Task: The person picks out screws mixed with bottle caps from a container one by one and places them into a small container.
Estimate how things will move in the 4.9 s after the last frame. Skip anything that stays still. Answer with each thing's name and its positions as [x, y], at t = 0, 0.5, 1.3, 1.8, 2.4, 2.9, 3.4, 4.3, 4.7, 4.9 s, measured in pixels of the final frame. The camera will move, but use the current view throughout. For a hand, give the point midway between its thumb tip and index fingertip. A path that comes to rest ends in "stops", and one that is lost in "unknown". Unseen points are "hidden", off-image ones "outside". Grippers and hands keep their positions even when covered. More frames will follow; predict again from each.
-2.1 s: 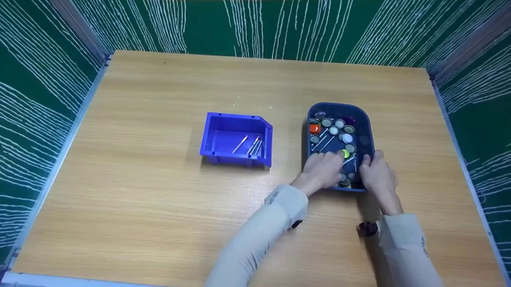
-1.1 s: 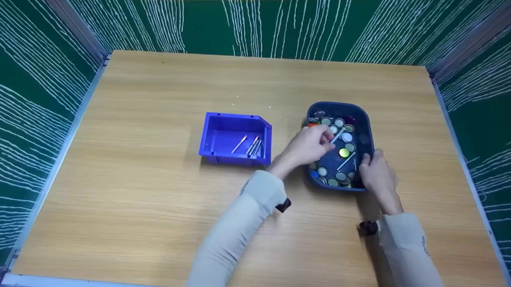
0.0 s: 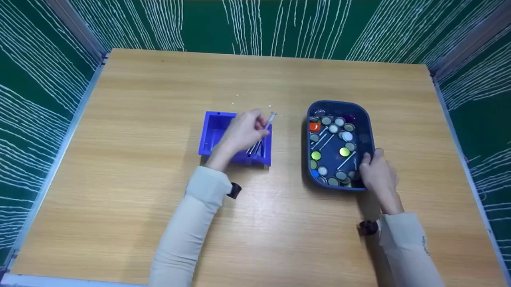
long silver screw: [269, 121] [249, 130] [248, 139] [248, 144] stops
left hand: [279, 129] [255, 135] [270, 127] [308, 123] [353, 148] [361, 164] [358, 164] [348, 169] stops

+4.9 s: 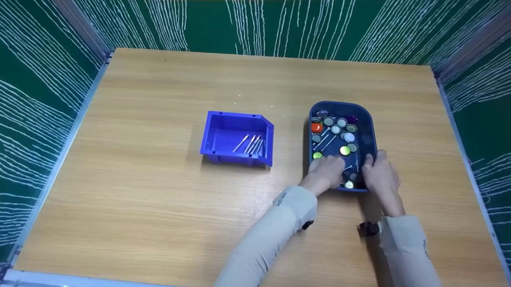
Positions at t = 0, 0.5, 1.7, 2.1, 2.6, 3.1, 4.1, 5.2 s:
long silver screw: [347, 168] [349, 164] [326, 134] [291, 122] [252, 121] [238, 130] hidden [235, 144]
left hand: [349, 174] [351, 171] [333, 140] [299, 128] [260, 126] [243, 133] [279, 118] [346, 150]

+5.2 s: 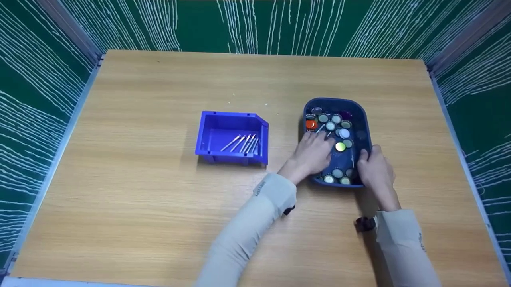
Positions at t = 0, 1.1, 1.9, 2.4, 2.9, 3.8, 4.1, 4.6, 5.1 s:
long silver screw: [327, 136] [325, 135] [332, 162] [338, 149] [344, 143] [310, 115] [290, 115] [257, 118] [239, 133]
left hand: [342, 146] [339, 154] [333, 160] [340, 150] [345, 146] [313, 122] [294, 121] [262, 124] [243, 130]

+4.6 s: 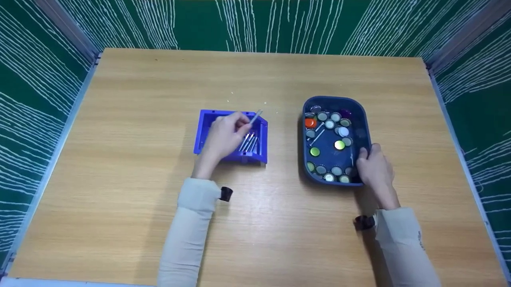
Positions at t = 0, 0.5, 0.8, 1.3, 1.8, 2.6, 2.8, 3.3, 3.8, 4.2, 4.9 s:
long silver screw: [255, 116] [238, 131] [234, 136] [231, 137] stops
long silver screw: [317, 137] [317, 137] [317, 137] [317, 137] [317, 137] [322, 137] [323, 137] [322, 141] [320, 140] [324, 145] [332, 153]
left hand: [261, 123] [242, 129] [241, 126] [274, 117] [313, 122] [333, 152] stops

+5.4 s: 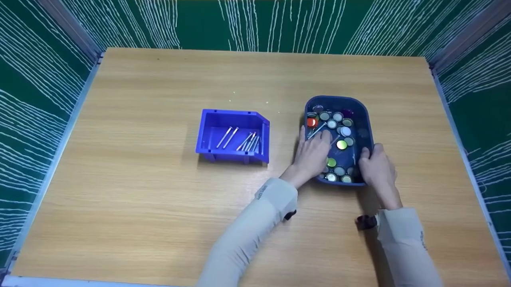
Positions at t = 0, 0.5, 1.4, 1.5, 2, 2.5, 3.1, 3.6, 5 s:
long silver screw: [335, 140] [333, 134] [294, 114] [287, 114] [254, 120] [242, 128] [247, 145] stops
left hand: [339, 144] [341, 136] [302, 117] [295, 117] [262, 123] [248, 130] [261, 123] [314, 121] [334, 146]

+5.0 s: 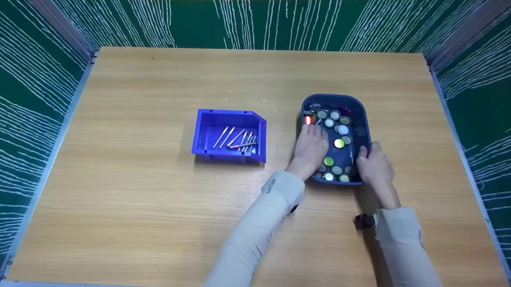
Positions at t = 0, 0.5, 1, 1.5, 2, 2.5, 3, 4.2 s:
long silver screw: [317, 124] [323, 139] [329, 155] [330, 149] [331, 157] [337, 146] [336, 141] [335, 130]
left hand: [331, 145] [329, 139] [330, 141] [331, 141] [337, 150] [340, 141] [341, 139] [345, 129]

